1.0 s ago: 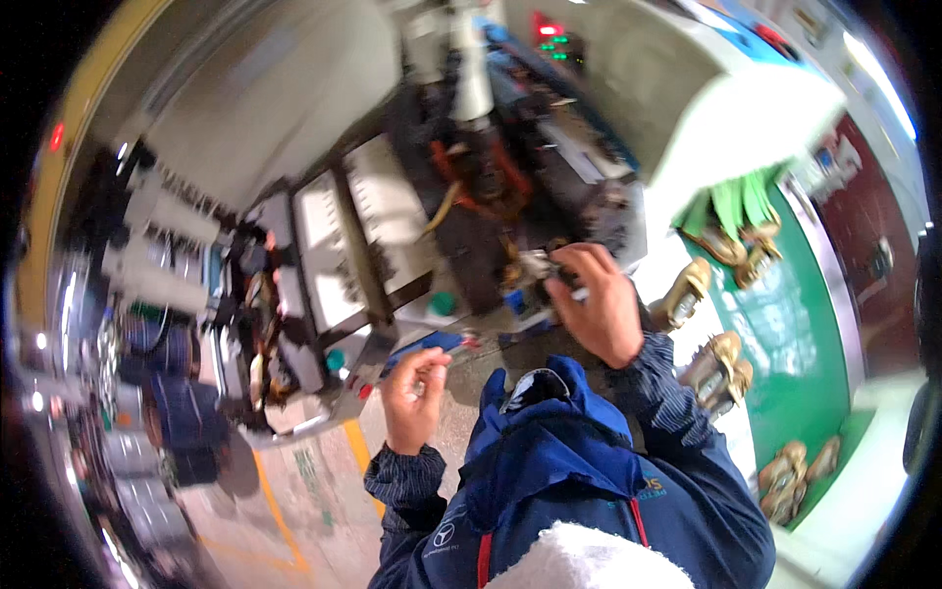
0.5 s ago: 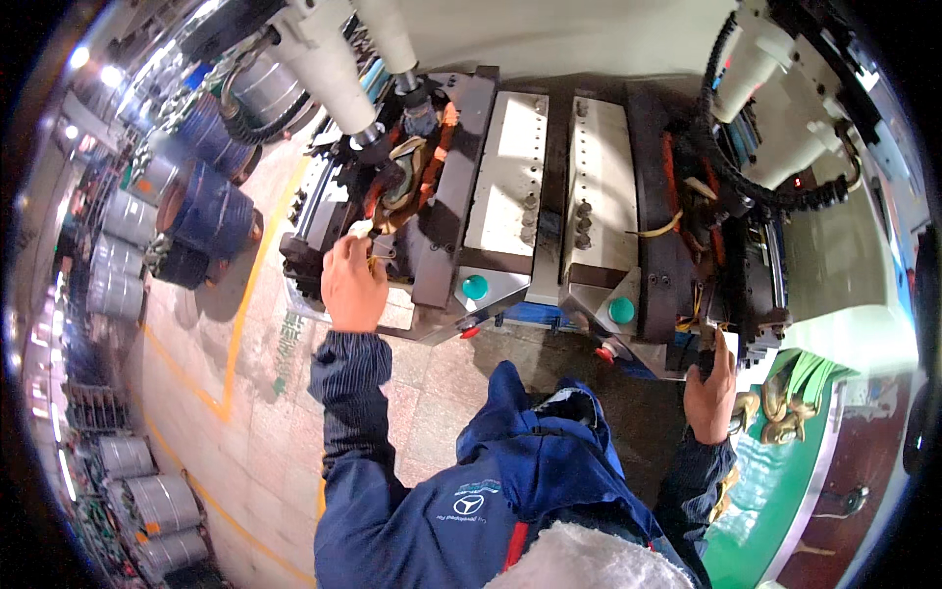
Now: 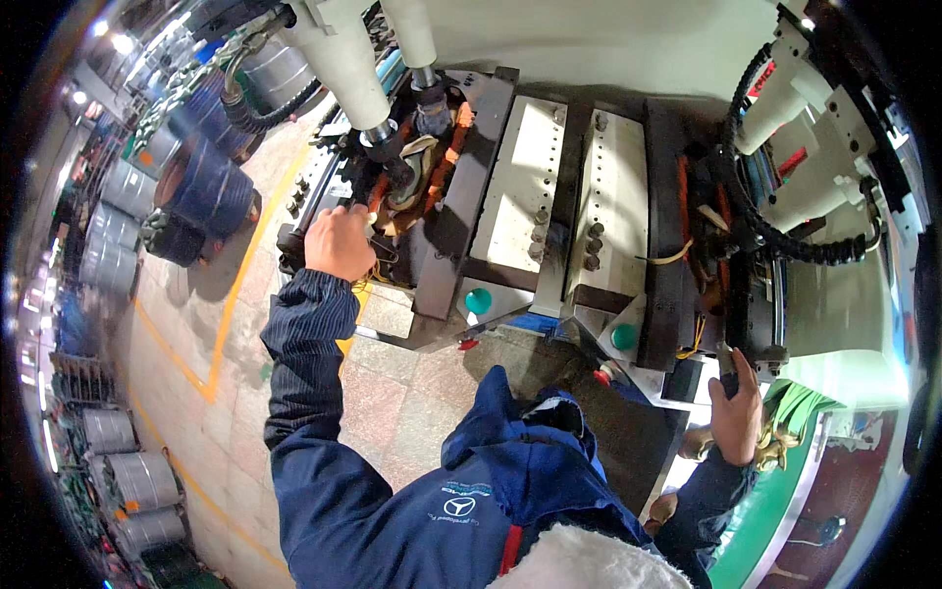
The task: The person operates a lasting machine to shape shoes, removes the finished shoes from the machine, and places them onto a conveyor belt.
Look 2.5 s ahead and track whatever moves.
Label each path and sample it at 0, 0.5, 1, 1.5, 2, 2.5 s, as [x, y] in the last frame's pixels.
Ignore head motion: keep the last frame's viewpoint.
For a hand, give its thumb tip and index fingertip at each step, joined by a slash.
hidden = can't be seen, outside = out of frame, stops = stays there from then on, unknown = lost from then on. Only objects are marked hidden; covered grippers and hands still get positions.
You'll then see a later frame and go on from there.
small dark-handled metal tool: [727, 371] [741, 362] [742, 351] [724, 359] [704, 357] [736, 325]
left hand: [355, 238]/[359, 218] [369, 224]/[362, 211] [360, 225]/[358, 209] [360, 224]/[358, 211] [375, 228]/[365, 220] [367, 212]/[367, 208]
right hand: [721, 383]/[740, 351] [740, 370]/[749, 341] [738, 356]/[748, 337] [719, 374]/[730, 342] [696, 371]/[710, 343] [726, 353]/[737, 320]

